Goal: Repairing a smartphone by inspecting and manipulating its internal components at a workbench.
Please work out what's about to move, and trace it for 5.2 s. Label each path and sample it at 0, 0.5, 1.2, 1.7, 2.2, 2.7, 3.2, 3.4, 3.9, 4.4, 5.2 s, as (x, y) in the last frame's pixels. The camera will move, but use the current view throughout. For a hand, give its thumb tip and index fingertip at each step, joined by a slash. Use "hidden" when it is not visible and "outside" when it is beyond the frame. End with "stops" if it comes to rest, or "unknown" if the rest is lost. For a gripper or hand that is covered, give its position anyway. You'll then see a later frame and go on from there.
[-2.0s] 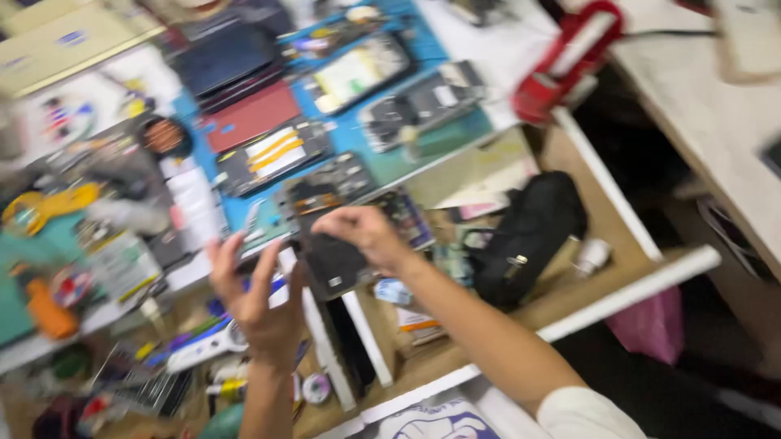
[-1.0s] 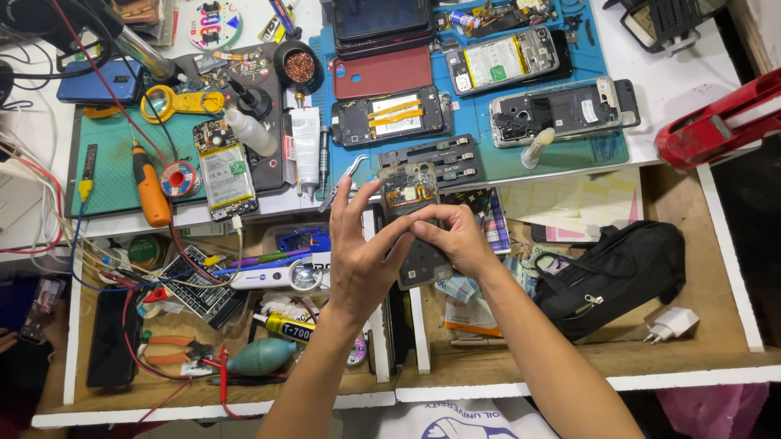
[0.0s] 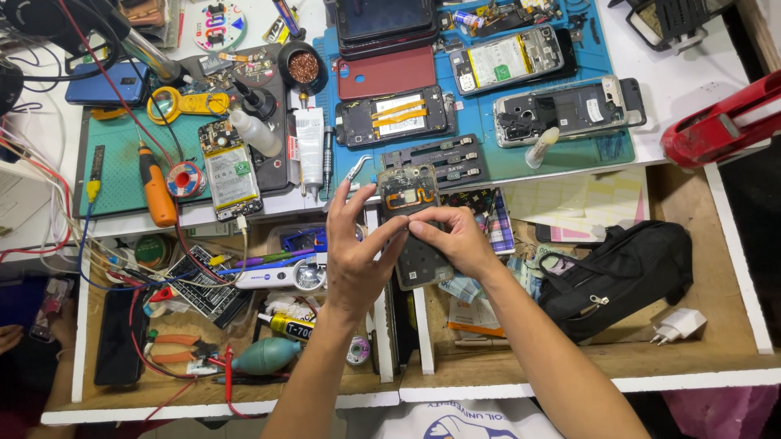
dark phone back cover with orange flex cable and sticker: (417, 227) (418, 228) (407, 244) (413, 256) (414, 259) (415, 261) (411, 269) (414, 271) (423, 275) stops
left hand: (405, 229)/(405, 219) (404, 227)/(402, 219) (324, 230)/(322, 215) (387, 215)/(382, 200) (397, 214)/(394, 201) (395, 215)/(393, 203) (391, 221)/(388, 209) (395, 223)/(394, 210) (407, 231)/(407, 221) (409, 233)/(404, 214) (408, 224)/(404, 209)
right hand: (409, 223)/(403, 223) (412, 220)/(404, 224) (408, 239)/(429, 165) (404, 251)/(400, 210) (404, 252)/(397, 212) (404, 253)/(394, 213) (402, 256)/(390, 224) (412, 227)/(395, 228) (409, 220)/(409, 234) (414, 218)/(412, 232) (415, 218)/(414, 232)

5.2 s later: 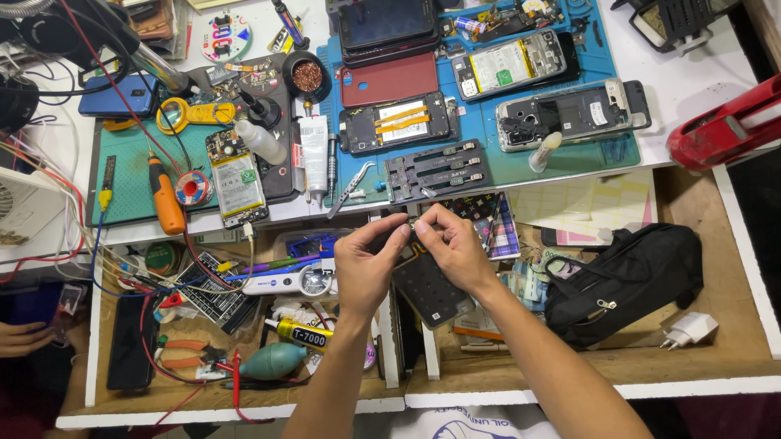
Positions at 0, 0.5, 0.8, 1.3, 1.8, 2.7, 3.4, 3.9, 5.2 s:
dark phone back cover with orange flex cable and sticker: (426, 274) (427, 273) (426, 271) (425, 272) (427, 276) (415, 267) (415, 258) (398, 245) (413, 252)
left hand: (410, 229)/(406, 214) (411, 228)/(405, 213) (410, 226)/(406, 211) (411, 227)/(409, 214) (409, 226)/(408, 215) (376, 214)/(375, 197) (404, 274)/(410, 262) (389, 267)/(397, 256) (397, 277)/(397, 246)
right hand: (418, 223)/(416, 236) (418, 221)/(418, 237) (417, 223)/(419, 237) (420, 223)/(420, 238) (419, 223)/(419, 238) (420, 226)/(412, 225) (431, 216)/(424, 214) (430, 221)/(397, 222) (427, 219)/(404, 243)

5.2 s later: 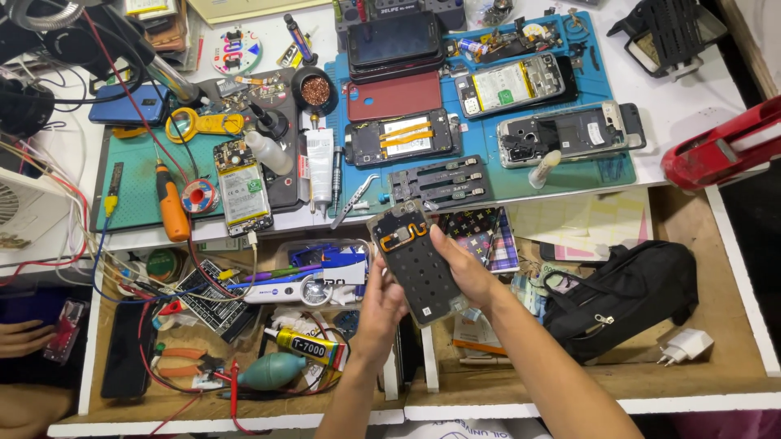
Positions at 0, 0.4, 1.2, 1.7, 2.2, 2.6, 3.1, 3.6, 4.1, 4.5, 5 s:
dark phone back cover with orange flex cable and sticker: (416, 262) (411, 255) (327, 251) (393, 254) (447, 212) (447, 207) (485, 207) (483, 211) (488, 212) (491, 212) (425, 256)
opened phone body with exposed battery: (509, 85) (509, 85) (509, 85) (509, 85) (509, 85) (509, 85) (509, 85) (519, 89) (519, 88) (514, 78) (451, 203)
left hand: (402, 286)/(401, 256) (399, 276)/(421, 276) (340, 283)/(330, 247) (389, 282)/(390, 249) (369, 167)/(352, 103) (442, 129)/(427, 88) (487, 117)/(501, 47) (492, 131)/(525, 48) (499, 132)/(522, 51) (503, 133)/(516, 30) (442, 281)/(439, 207)
right hand: (431, 230)/(407, 254) (447, 217)/(425, 262) (411, 242)/(414, 252) (415, 261)/(398, 269) (454, 206)/(441, 210) (465, 207)/(454, 202) (500, 220)/(484, 200) (497, 232)/(489, 250) (501, 231)/(477, 233) (511, 224)/(480, 207) (436, 251)/(415, 258)

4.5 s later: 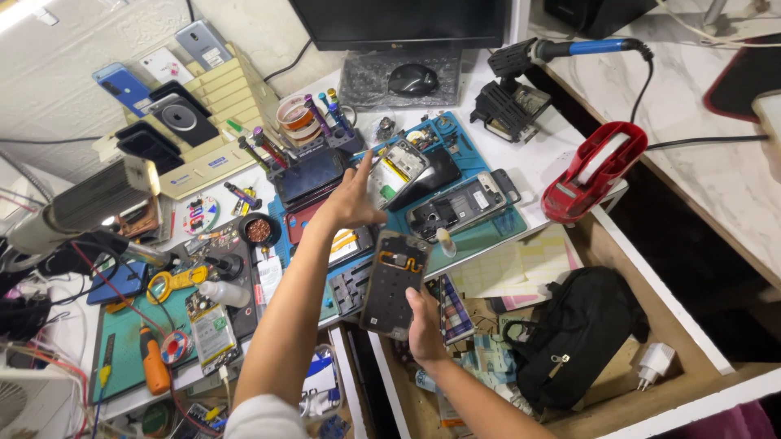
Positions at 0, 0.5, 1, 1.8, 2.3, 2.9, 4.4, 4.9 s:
dark phone back cover with orange flex cable and sticker: (395, 284) (347, 338) (346, 332) (250, 368) (315, 334) (322, 341) (345, 336) (343, 336)
opened phone body with exposed battery: (393, 174) (366, 285) (364, 295) (356, 317) (362, 307) (366, 304) hidden hidden
left hand: (386, 220)/(370, 149) (356, 357)/(341, 295) (306, 356)/(305, 340) (249, 406)/(265, 351) (342, 365)/(306, 348) (310, 355)/(287, 324) (336, 355)/(313, 333) (338, 351)/(310, 331)
right hand: (411, 290)/(388, 282) (353, 331)/(341, 342) (358, 323)/(347, 338) (350, 330)/(342, 285) (347, 339)/(334, 332) (342, 339)/(338, 339) (336, 354)/(360, 277) (340, 346)/(359, 278)

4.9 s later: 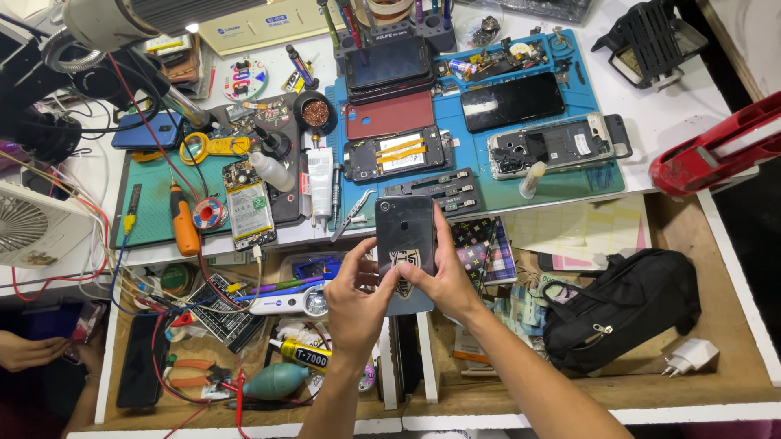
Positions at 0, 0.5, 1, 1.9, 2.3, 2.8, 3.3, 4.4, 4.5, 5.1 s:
dark phone back cover with orange flex cable and sticker: (406, 255) (408, 259) (408, 263) (402, 264) (403, 262) (402, 265) (403, 269) (399, 273) (397, 272) (395, 267)
left hand: (400, 269)/(372, 240) (382, 273)/(383, 237) (385, 268)/(359, 237) (377, 252)/(349, 229) (371, 243)/(344, 223) (372, 242)/(346, 220) (376, 249)/(345, 222) (374, 253)/(343, 227) (369, 252)/(341, 229) (367, 247)/(338, 223)
right hand: (403, 264)/(434, 198) (396, 281)/(430, 200) (389, 292)/(412, 204) (392, 283)/(412, 199) (394, 282)/(416, 198) (395, 286)/(423, 197) (397, 289)/(427, 198) (398, 297)/(421, 199) (395, 300)/(416, 202) (376, 275)/(403, 216)

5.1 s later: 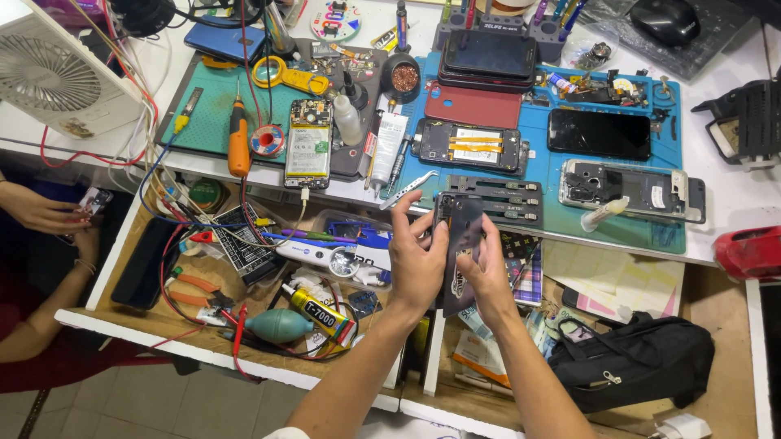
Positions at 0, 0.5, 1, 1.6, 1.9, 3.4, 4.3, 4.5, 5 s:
left hand: (440, 227)/(418, 194) (449, 226)/(426, 188) (440, 225)/(416, 186) (435, 239)/(408, 194) (440, 244)/(408, 195) (422, 229)/(395, 197) (423, 229)/(387, 193) (421, 230)/(386, 194) (428, 242)/(385, 196)
right hand: (454, 256)/(478, 208) (438, 292)/(482, 210) (444, 294)/(472, 212) (443, 292)/(478, 210) (435, 290)/(478, 209) (431, 301)/(477, 213) (427, 301)/(476, 216) stops

